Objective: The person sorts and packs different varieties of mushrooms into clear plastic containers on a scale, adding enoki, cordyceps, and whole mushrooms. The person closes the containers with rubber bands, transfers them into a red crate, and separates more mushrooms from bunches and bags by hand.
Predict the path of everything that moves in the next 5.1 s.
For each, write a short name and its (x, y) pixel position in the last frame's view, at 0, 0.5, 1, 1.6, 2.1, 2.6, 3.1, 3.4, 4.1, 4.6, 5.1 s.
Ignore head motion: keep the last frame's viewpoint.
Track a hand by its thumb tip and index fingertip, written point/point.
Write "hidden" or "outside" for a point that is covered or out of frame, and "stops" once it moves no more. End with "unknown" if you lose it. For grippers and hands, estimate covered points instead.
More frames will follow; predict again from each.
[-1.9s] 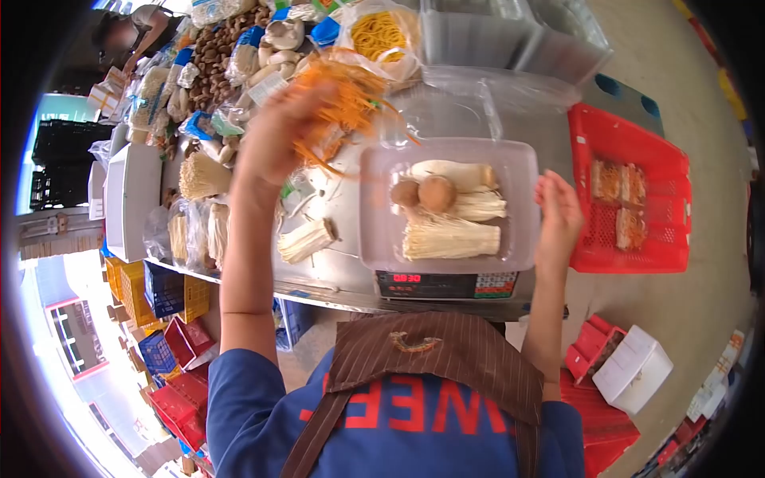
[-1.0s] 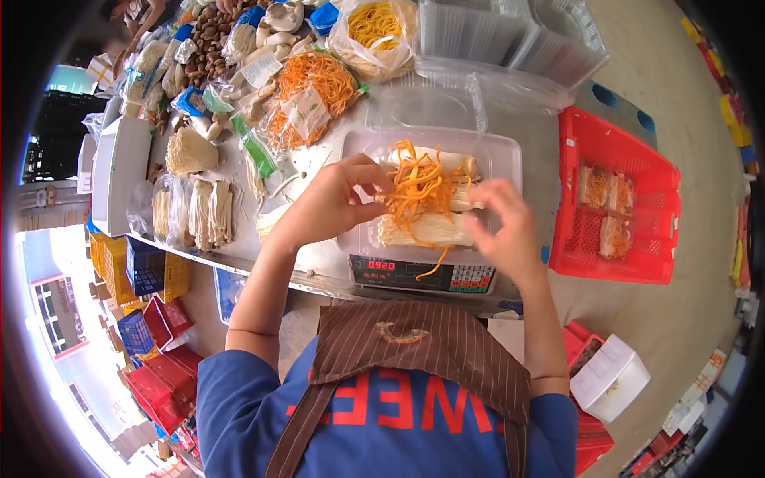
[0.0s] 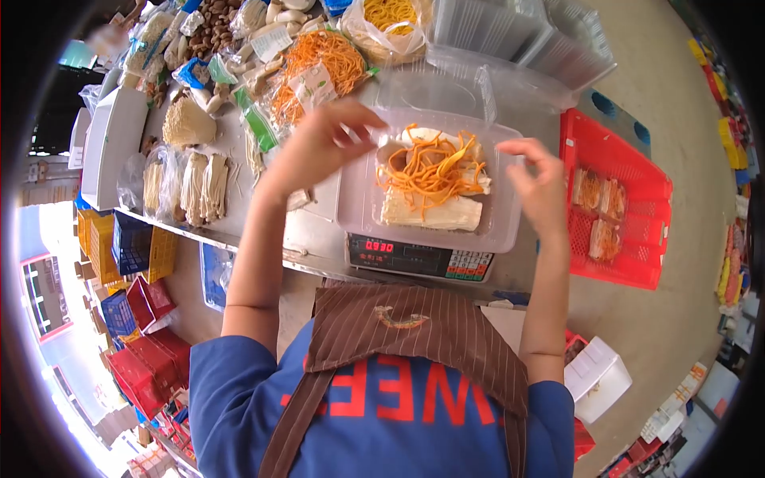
small pinch of orange cordyceps: hidden hidden (278, 91) (261, 58) (275, 51) (418, 166) hidden hidden hidden hidden hidden
left hand: (366, 146)/(383, 129) (259, 163)/(262, 159) (275, 95)/(274, 90) (252, 56)/(254, 53) (270, 33)/(279, 28) (406, 181)/(436, 164) (409, 106)/(432, 93) (314, 93)/(322, 86) (366, 94)/(387, 89) (386, 123)/(398, 115) (398, 136)/(411, 126)
right hand: (515, 166)/(506, 148) (567, 243)/(566, 238) (491, 215)/(488, 213) (554, 208)/(554, 202) (550, 218)/(548, 211) (489, 206)/(500, 189) (500, 209)/(512, 175) (546, 249)/(553, 236) (563, 214)/(525, 186) (515, 196)/(565, 181) (572, 254)/(573, 244)

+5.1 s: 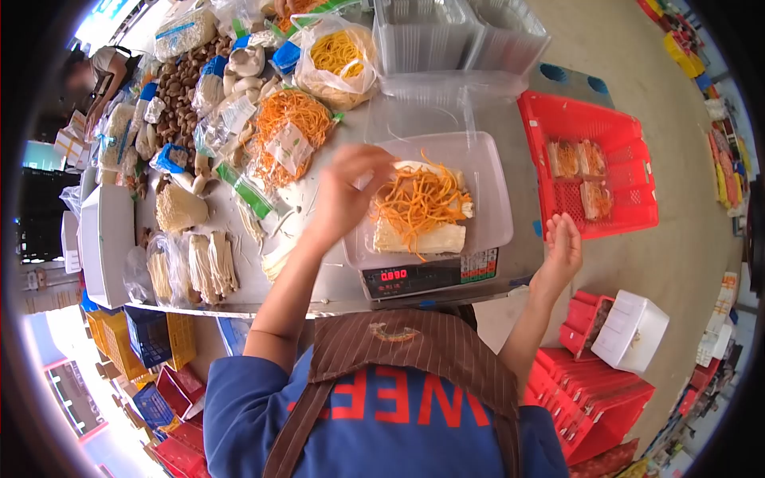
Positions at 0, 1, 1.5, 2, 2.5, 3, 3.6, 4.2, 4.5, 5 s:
orange cordyceps strand: hidden hidden hidden hidden hidden (269, 133) (225, 104) hidden hidden hidden
left hand: (382, 172)/(390, 160) (232, 167)/(227, 165) (247, 156)/(244, 155) (250, 115)/(254, 109) (257, 107)/(256, 104) (268, 135)/(266, 133) (243, 94)/(249, 86) (391, 115)/(397, 107) (351, 179)/(356, 167) (397, 235)/(396, 227)
right hand: (565, 222)/(563, 213) (541, 215)/(538, 207) (561, 242)/(559, 233) (555, 237)/(552, 229) (566, 269)/(564, 261) (534, 241)/(532, 233) (535, 245)/(532, 238) (574, 273)/(570, 267) (568, 213)/(564, 203) (506, 144)/(502, 134)

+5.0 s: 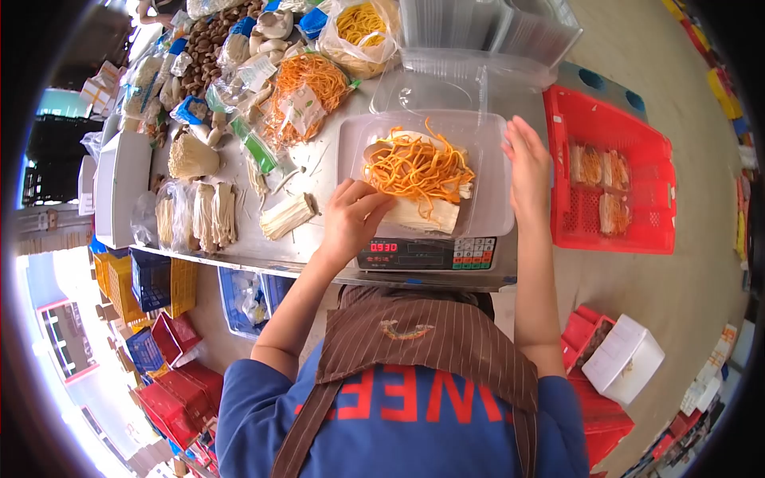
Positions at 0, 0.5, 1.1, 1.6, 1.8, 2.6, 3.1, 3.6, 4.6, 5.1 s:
clear clamshell container of mixed mushrooms: (421, 179) (410, 181) (415, 188) (427, 135) (427, 135) (448, 158) (540, 133) (592, 210) hidden hidden
handful of orange cordyceps: (420, 168) (420, 168) (415, 182) (425, 134) (425, 134) (445, 164) (524, 126) (591, 211) hidden hidden
small trimmed enoki bundle: (287, 216) (287, 216) (287, 216) (287, 216) (287, 216) (287, 216) (287, 216) (287, 216) (287, 216) (254, 202)
left hand: (387, 204)/(386, 195) (308, 199)/(323, 192) (359, 248)/(364, 237) (352, 27)/(355, 25) (369, 13)/(370, 11) (455, 104)/(474, 101) (486, 111)/(481, 46) (570, 127)/(549, 104) (301, 231)/(288, 216) (242, 201)/(254, 193)
right hand: (515, 127)/(515, 118) (481, 198)/(484, 198) (486, 233)/(488, 219) (458, 35)/(459, 31) (402, 12)/(411, 9) (502, 204)/(509, 231) (573, 157)/(563, 148) (592, 209)/(584, 211) outside/(471, 2) outside

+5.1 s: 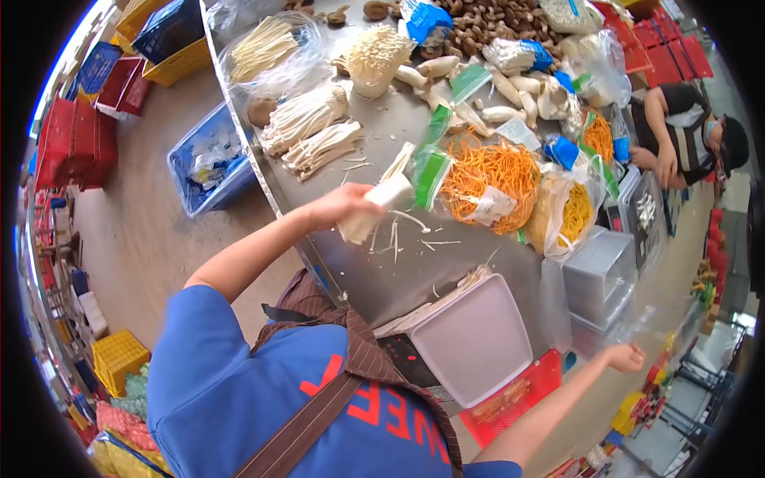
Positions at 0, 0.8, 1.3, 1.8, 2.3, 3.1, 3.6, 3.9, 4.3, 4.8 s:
clear plastic clamshell container: (633, 329) (484, 351) (484, 344) stops
small trimmed enoki bundle: (375, 208) (487, 360) (487, 339) stops
bunch of long white seafood mushrooms: (324, 149) (324, 149) (324, 149) (329, 141) (363, 159) (425, 221) (414, 215) (466, 287) (482, 347) (482, 354)
king oyster mushroom: hidden hidden hidden (523, 79) (523, 79) (538, 88) (554, 88) (531, 153) (522, 350) (507, 355)
left hand: (380, 210)/(386, 203) (468, 364)/(511, 359) (427, 244)/(441, 209) (328, 150)/(340, 121) (378, 165)/(379, 138) (534, 91)/(539, 76) (557, 70)/(561, 80) (561, 152)/(559, 170) (510, 358)/(536, 352) (485, 369)/(514, 370)
right hand: (640, 355)/(642, 352) (499, 383)/(501, 382) (517, 414)/(528, 416) (378, 183)/(395, 171) (341, 167)/(374, 156) (456, 198)/(449, 188) (447, 192)/(437, 180) (515, 300)/(514, 277) (509, 379)/(508, 365) (468, 382)/(489, 383)

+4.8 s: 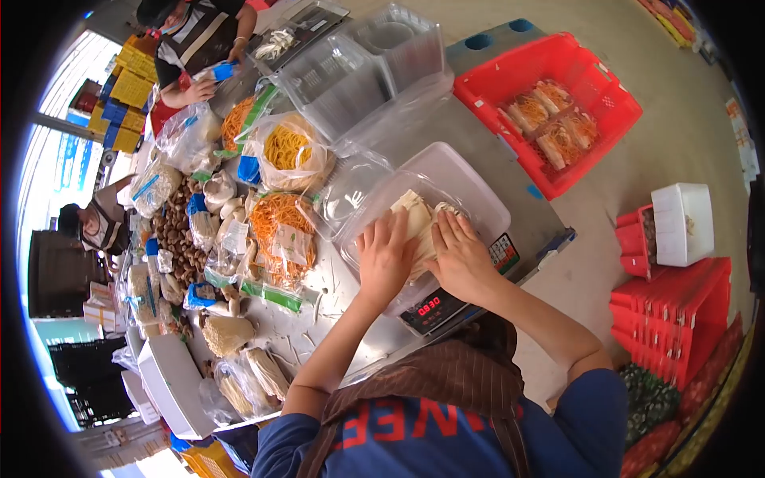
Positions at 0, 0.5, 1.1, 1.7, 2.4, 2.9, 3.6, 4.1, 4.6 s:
bunch of long white seafood mushrooms: (417, 229) (401, 237) (395, 251) stops
king oyster mushroom: (400, 209) (391, 218) (380, 228) (380, 228) (380, 228) hidden hidden hidden hidden
large enoki mushroom cluster: (227, 333) (227, 333) (221, 333) (243, 324) (264, 341) (233, 377) (237, 352) (240, 373) (245, 379)
left hand: (410, 242)/(401, 209) (383, 271)/(358, 247) (228, 341)/(207, 359) (208, 355)/(211, 339) (221, 364)/(222, 349) (212, 398)/(212, 389) (235, 405)/(226, 396) (215, 397)/(217, 388) (213, 391)/(219, 382)
right hand: (433, 257)/(440, 223) (425, 236)/(422, 225) (272, 342)/(269, 328) (225, 321)/(224, 335) (233, 329)/(231, 349) (197, 376)/(211, 378) (214, 358)/(217, 366) (220, 369)/(225, 378) (212, 371)/(223, 377)

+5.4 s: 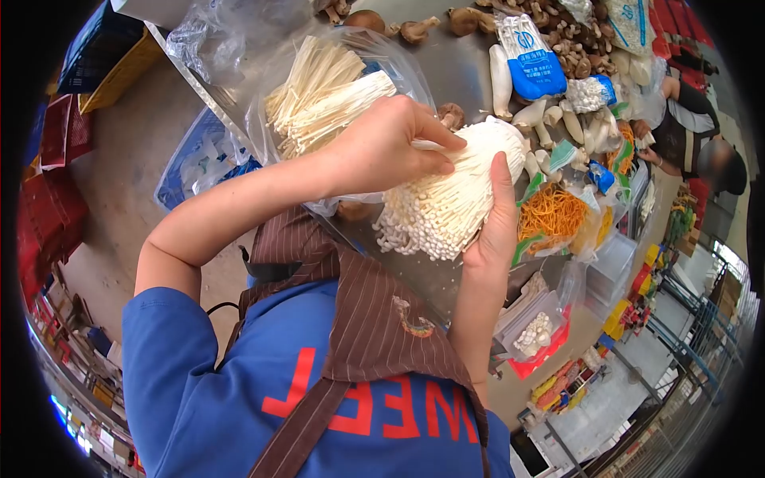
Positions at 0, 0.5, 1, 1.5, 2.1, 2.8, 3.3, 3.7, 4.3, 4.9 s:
large enoki mushroom cluster: (460, 191) (482, 242) (439, 191) (470, 197) (471, 220) (480, 197) (470, 208) (463, 211) (489, 226) (471, 200)
strip of enoki strands: hidden (355, 72) (342, 85) (342, 85) hidden hidden hidden hidden hidden hidden
strip of enoki strands: hidden hidden hidden hidden (426, 170) (358, 96) stops
thin sliver of enoki strands: hidden hidden hidden hidden hidden hidden hidden (452, 169) (365, 49) (353, 68)
left hand: (447, 170)/(458, 146) (322, 73)/(344, 63) (433, 108)/(443, 94) (457, 121)/(450, 103) (419, 159)/(432, 153) (300, 91)/(311, 78) (459, 126)/(459, 140) (452, 187)/(455, 163) (327, 86)/(340, 81) (336, 83)/(348, 73)
right hand: (503, 159)/(485, 147) (521, 230)/(494, 194) (503, 138)/(458, 128) (527, 148)/(485, 124) (510, 177)/(469, 161) (509, 193)/(470, 169) (517, 184)/(482, 155) (521, 180)/(480, 155) (542, 189)/(472, 168) (502, 188)/(468, 162)

